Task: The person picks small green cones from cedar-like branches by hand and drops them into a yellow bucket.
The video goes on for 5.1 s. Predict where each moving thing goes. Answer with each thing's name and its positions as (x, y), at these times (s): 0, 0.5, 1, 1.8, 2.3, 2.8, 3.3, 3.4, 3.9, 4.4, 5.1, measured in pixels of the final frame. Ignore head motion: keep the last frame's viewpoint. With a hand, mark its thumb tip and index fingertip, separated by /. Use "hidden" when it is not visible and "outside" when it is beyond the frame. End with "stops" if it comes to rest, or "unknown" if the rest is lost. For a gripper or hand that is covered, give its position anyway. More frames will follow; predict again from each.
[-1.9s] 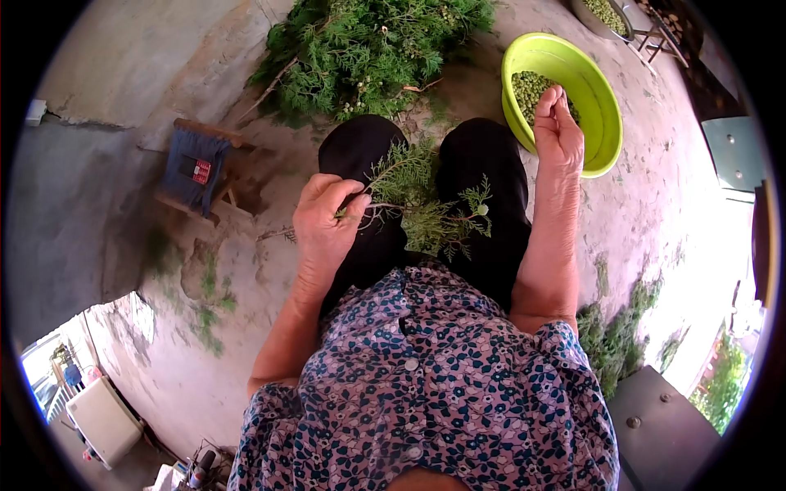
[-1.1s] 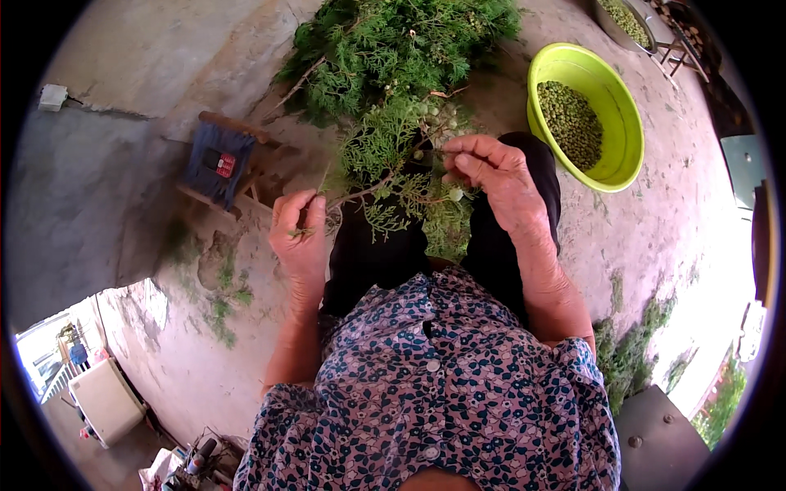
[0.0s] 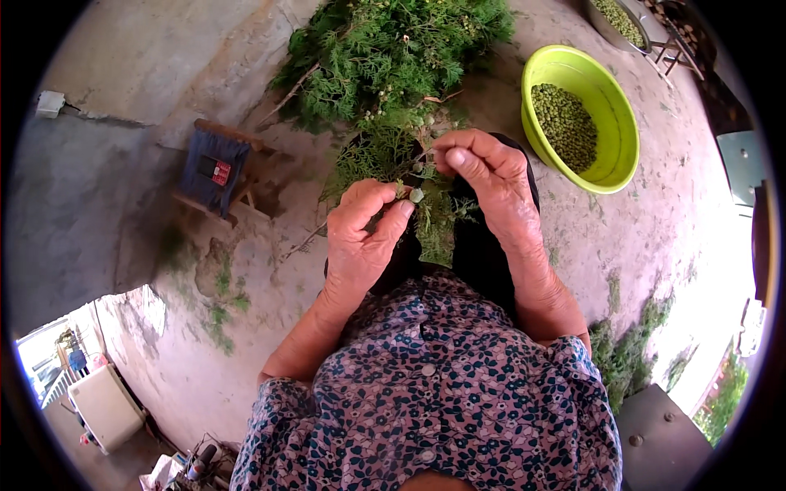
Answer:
cedar branch with green cones: (388, 162) (392, 157) (380, 179) (392, 157) (393, 173) (399, 176) (399, 176) (399, 182) (385, 163) (390, 153) (383, 153)
left hand: (406, 208)/(397, 192) (403, 205)/(398, 196) (331, 177)/(325, 152) (386, 204)/(373, 173) (357, 188)/(312, 158) (390, 196)/(378, 175) (379, 199)/(376, 178) (379, 199)/(375, 176) (436, 222)/(440, 214) (418, 188)/(416, 175) (403, 184)/(405, 186)
right hand: (449, 155)/(437, 145) (417, 185)/(413, 187) (467, 150)/(454, 143) (395, 203)/(394, 192) (499, 127)/(483, 119) (416, 170)/(419, 158) (548, 107)/(527, 93) (549, 111)/(528, 100) (492, 129)/(480, 119) (442, 178)/(439, 157) (419, 182)/(412, 183)

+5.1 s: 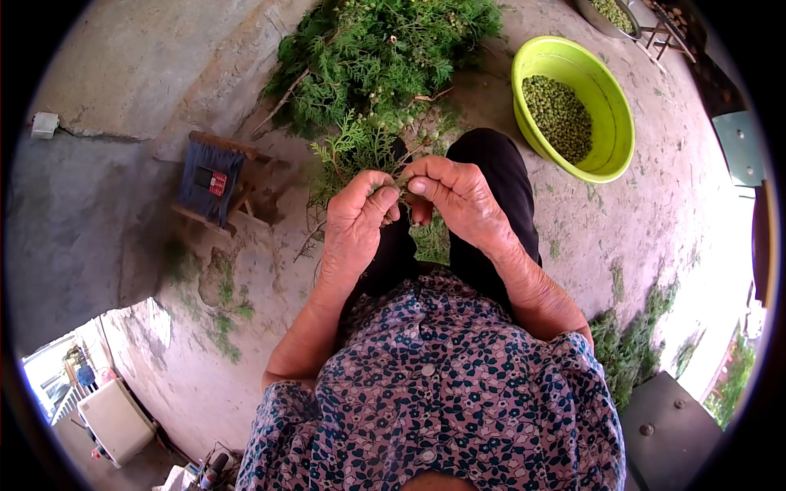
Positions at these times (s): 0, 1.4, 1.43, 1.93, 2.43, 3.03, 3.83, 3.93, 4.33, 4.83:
cedar branch with green cones: (375, 157) (387, 191) (387, 191) (400, 201) (405, 203) (408, 198) (405, 211) (404, 211) (406, 210) (405, 203)
left hand: (396, 187)/(398, 189) (379, 164)/(366, 151) (382, 165)/(366, 151) (391, 162)/(387, 155) (390, 168)/(387, 159) (401, 163)/(393, 157) (423, 165)/(421, 157) (423, 162)/(421, 155) (418, 162)/(420, 155) (412, 160)/(412, 152)
right hand: (412, 184)/(405, 185) (400, 175)/(391, 174) (400, 175)/(390, 174) (423, 158)/(419, 145) (458, 126)/(443, 123) (430, 149)/(429, 125) (430, 155)/(425, 138) (431, 152)/(426, 137) (427, 150)/(417, 145) (505, 107)/(489, 91)

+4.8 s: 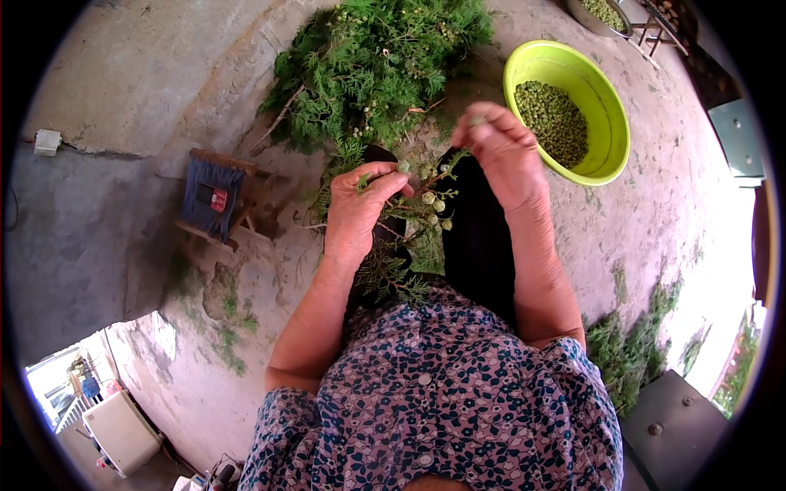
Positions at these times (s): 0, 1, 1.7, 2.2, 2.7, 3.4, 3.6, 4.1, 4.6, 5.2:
cedar branch with green cones: (400, 218) (404, 221) (402, 225) (404, 227) (394, 217) (385, 145) (396, 101) (385, 33) (439, 33) (458, 71)
left hand: (405, 177)/(405, 169) (407, 183)/(409, 176) (398, 183)/(401, 179) (405, 195)/(400, 181) (395, 177)/(389, 165) (389, 111)/(393, 93) (409, 65)/(409, 48) (378, 4)/outside (442, 22)/(437, 17) (464, 29)/(463, 27)
right hand: (495, 119)/(479, 105) (544, 104)/(509, 87) (448, 182)/(447, 166) (444, 178)/(446, 172) (467, 127)/(462, 126) (420, 83)/(416, 64) (518, 13)/(498, 13) (488, 18)/(481, 17) (481, 19)/(469, 22) (483, 33)/(476, 29)

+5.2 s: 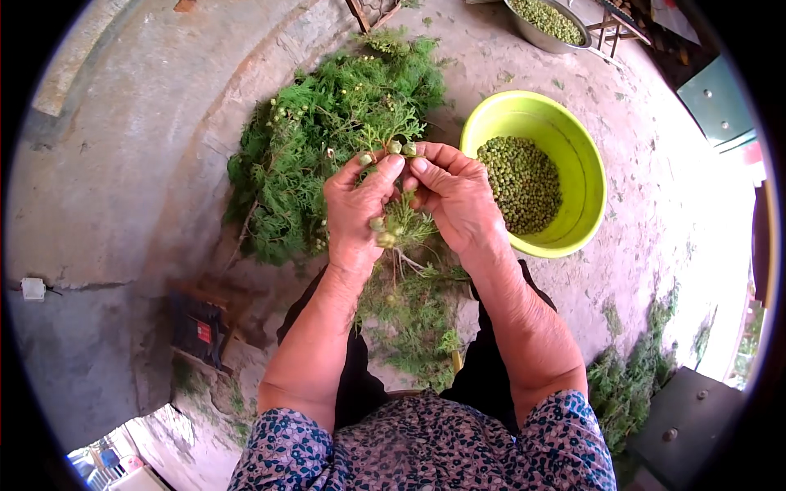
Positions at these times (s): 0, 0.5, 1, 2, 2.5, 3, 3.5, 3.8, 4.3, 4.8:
cedar branch with green cones: (395, 221) (379, 228) (319, 228) (369, 225) (364, 232) (364, 234) (391, 232) (397, 238) (374, 234) (378, 226)
left hand: (395, 160)/(395, 152) (387, 162)/(389, 160) (313, 144)/(320, 144) (385, 169)/(384, 165) (379, 164)/(379, 165) (383, 168)/(382, 164) (395, 182)/(397, 175) (400, 190)/(401, 179) (368, 161)/(367, 156) (363, 154)/(357, 150)
right hand: (420, 157)/(411, 152) (417, 157)/(402, 158) (520, 126)/(521, 123) (415, 157)/(412, 143) (396, 157)/(390, 161) (532, 107)/(508, 97) (383, 176)/(384, 158) (394, 167)/(398, 160) (536, 111)/(507, 106) (392, 202)/(387, 169)

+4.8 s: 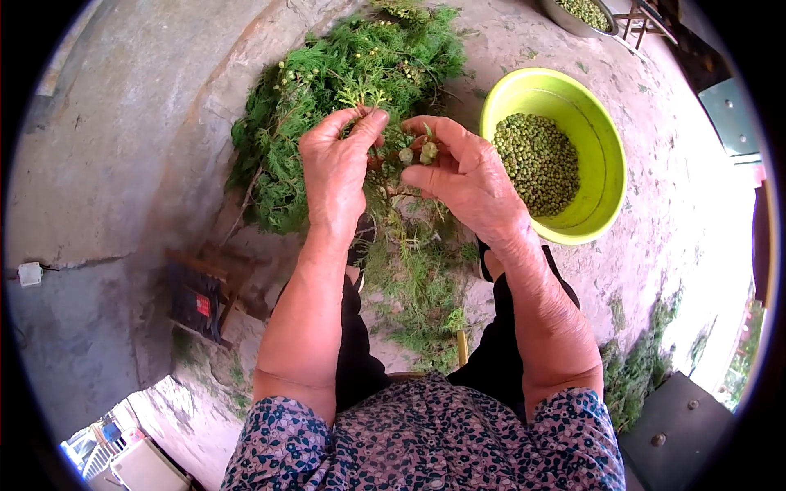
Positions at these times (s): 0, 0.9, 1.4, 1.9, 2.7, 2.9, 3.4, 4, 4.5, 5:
cedar branch with green cones: (395, 196) (398, 206) (398, 211) (392, 217) (395, 221) (395, 221) (390, 229) (394, 217) stops
left hand: (382, 116)/(375, 111) (415, 133)/(418, 128) (415, 129)/(415, 132) (406, 127)/(402, 130) (420, 131)/(416, 135) (418, 132)/(415, 132) (410, 130)/(408, 130) (420, 140)/(423, 137) (420, 139)/(418, 138) (422, 138)/(425, 137)
right hand: (413, 170)/(409, 134) (437, 115)/(438, 100) (436, 122)/(439, 95) (445, 123)/(437, 107) (436, 124)/(435, 122) (436, 124)/(432, 120) (442, 124)/(431, 130) (414, 139)/(419, 110) (599, 88)/(537, 60) (427, 126)/(430, 119)

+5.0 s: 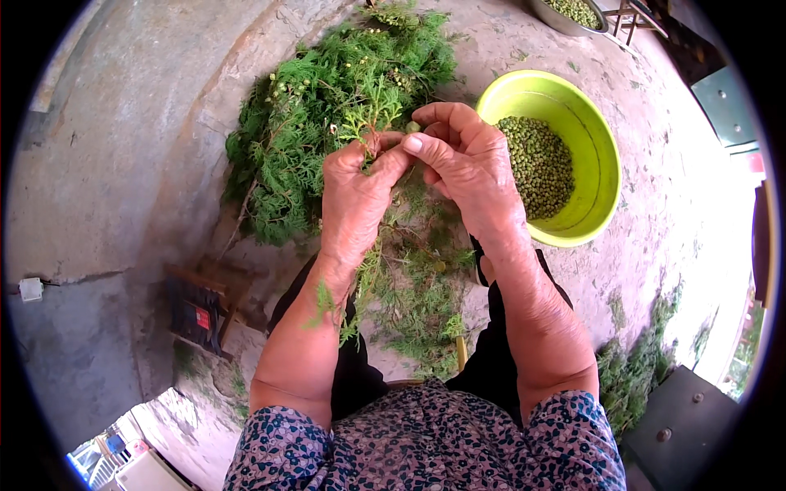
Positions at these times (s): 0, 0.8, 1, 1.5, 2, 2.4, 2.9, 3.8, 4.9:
cedar branch with green cones: (383, 227) (366, 239) (364, 231) (384, 211) (384, 208) (385, 210) (380, 208) (345, 210) (337, 159)
left hand: (410, 147)/(413, 145) (348, 125)/(352, 128) (331, 122)/(336, 126) (390, 130)/(394, 144) (406, 153)/(400, 143) (406, 158)/(403, 151) (407, 169)/(410, 160) (283, 124)/(292, 127) (254, 144)/(265, 144)
right hand: (415, 135)/(418, 128) (560, 105)/(525, 96) (486, 105)/(459, 111) (422, 149)/(431, 120) (421, 148)/(413, 137) (426, 139)/(414, 146) (406, 154)/(403, 153) (532, 108)/(519, 99) (470, 183)/(463, 179)

